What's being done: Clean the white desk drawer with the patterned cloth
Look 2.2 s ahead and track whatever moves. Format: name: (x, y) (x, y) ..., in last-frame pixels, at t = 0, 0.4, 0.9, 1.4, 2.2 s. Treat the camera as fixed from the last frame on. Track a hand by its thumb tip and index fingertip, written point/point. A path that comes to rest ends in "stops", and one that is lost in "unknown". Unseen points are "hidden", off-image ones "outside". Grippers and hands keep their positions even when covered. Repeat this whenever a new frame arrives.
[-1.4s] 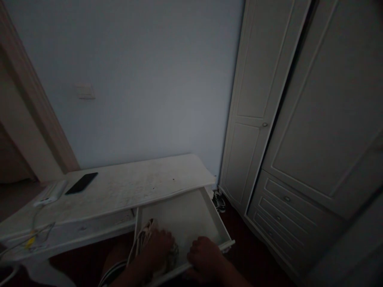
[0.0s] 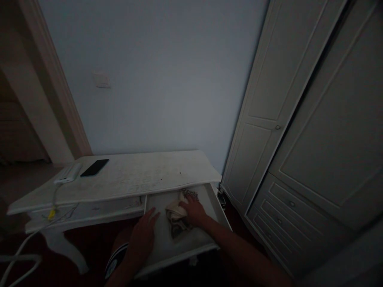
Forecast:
patterned beige cloth: (180, 212) (181, 206) (157, 214) (162, 247) (186, 205)
left hand: (148, 230)/(159, 214) (147, 228)/(151, 212) (145, 230)/(150, 211) (145, 230)/(151, 212) (146, 230)/(154, 216)
right hand: (183, 220)/(180, 204) (181, 208)/(184, 191) (150, 227)/(152, 210) (171, 254)/(165, 247) (185, 201)/(186, 191)

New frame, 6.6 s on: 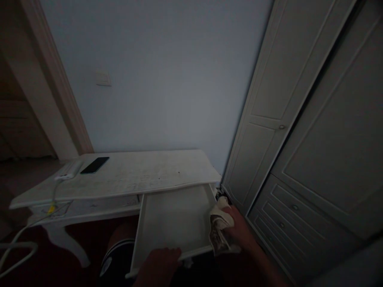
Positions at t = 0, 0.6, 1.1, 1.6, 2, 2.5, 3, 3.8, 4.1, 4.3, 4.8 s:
patterned beige cloth: (221, 228) (180, 217) (174, 232) (180, 211) (156, 216) (187, 210) (155, 217) (157, 241) (192, 237) (192, 234) (195, 225)
right hand: (222, 226)/(220, 212) (174, 214)/(174, 202) (172, 241)/(169, 227) (177, 204)/(177, 191) (149, 229)/(146, 204) (190, 212)/(185, 196) (147, 223)/(147, 202) (157, 246)/(153, 241) (189, 238)/(185, 233) (198, 246)/(187, 235) (197, 247)/(195, 239)

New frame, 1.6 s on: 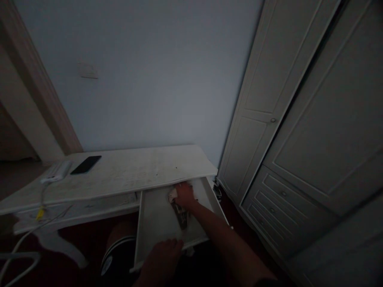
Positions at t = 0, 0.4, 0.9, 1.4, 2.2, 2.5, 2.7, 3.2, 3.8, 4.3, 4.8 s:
patterned beige cloth: (179, 206) (156, 212) (186, 204) (154, 213) (158, 235) (192, 229) (192, 226) (195, 218) (191, 201) (158, 203) (172, 224)
right hand: (176, 199)/(175, 186) (149, 225)/(144, 201) (189, 206)/(183, 191) (147, 220)/(145, 199) (158, 240)/(154, 236) (189, 230)/(185, 226) (198, 236)/(187, 228) (197, 237)/(195, 230) (184, 194)/(185, 185) (152, 220)/(151, 195) (178, 232)/(166, 228)

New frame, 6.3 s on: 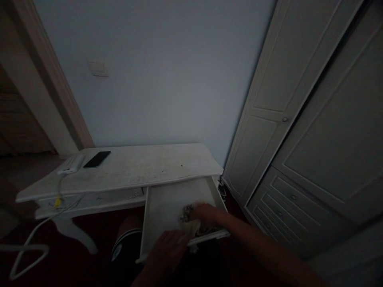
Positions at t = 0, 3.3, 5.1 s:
left hand: (179, 246)/(190, 238) (182, 251)/(185, 245) (183, 244)/(184, 245)

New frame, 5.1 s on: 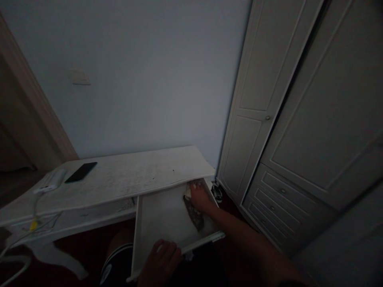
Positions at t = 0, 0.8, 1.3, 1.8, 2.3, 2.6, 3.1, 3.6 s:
patterned beige cloth: hidden (157, 221) (166, 241) (192, 216) (195, 207) (160, 219) (190, 230) (220, 206)
white desk drawer: (175, 222) (178, 222) (179, 220) (178, 221) (174, 222) (176, 222) (175, 221) (173, 207)
left hand: (178, 253)/(180, 254) (179, 254)/(180, 253) (179, 256)/(179, 257) (176, 254)/(180, 256) (177, 257)/(180, 256) (175, 261)/(181, 256) (178, 257)/(180, 248) (173, 222)/(172, 224)

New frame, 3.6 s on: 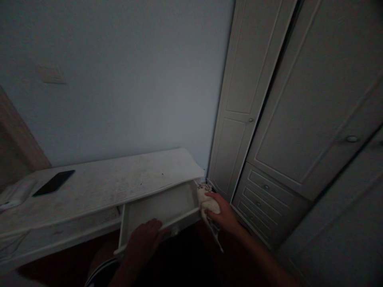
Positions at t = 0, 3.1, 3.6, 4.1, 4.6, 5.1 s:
patterned beige cloth: (209, 207) hidden (128, 233) (135, 218) (196, 199) (151, 216)
white desk drawer: (162, 213) (164, 204) (165, 202) (165, 200) (165, 206) (164, 204)
left hand: (162, 228)/(161, 231) (131, 223)/(130, 220) unknown

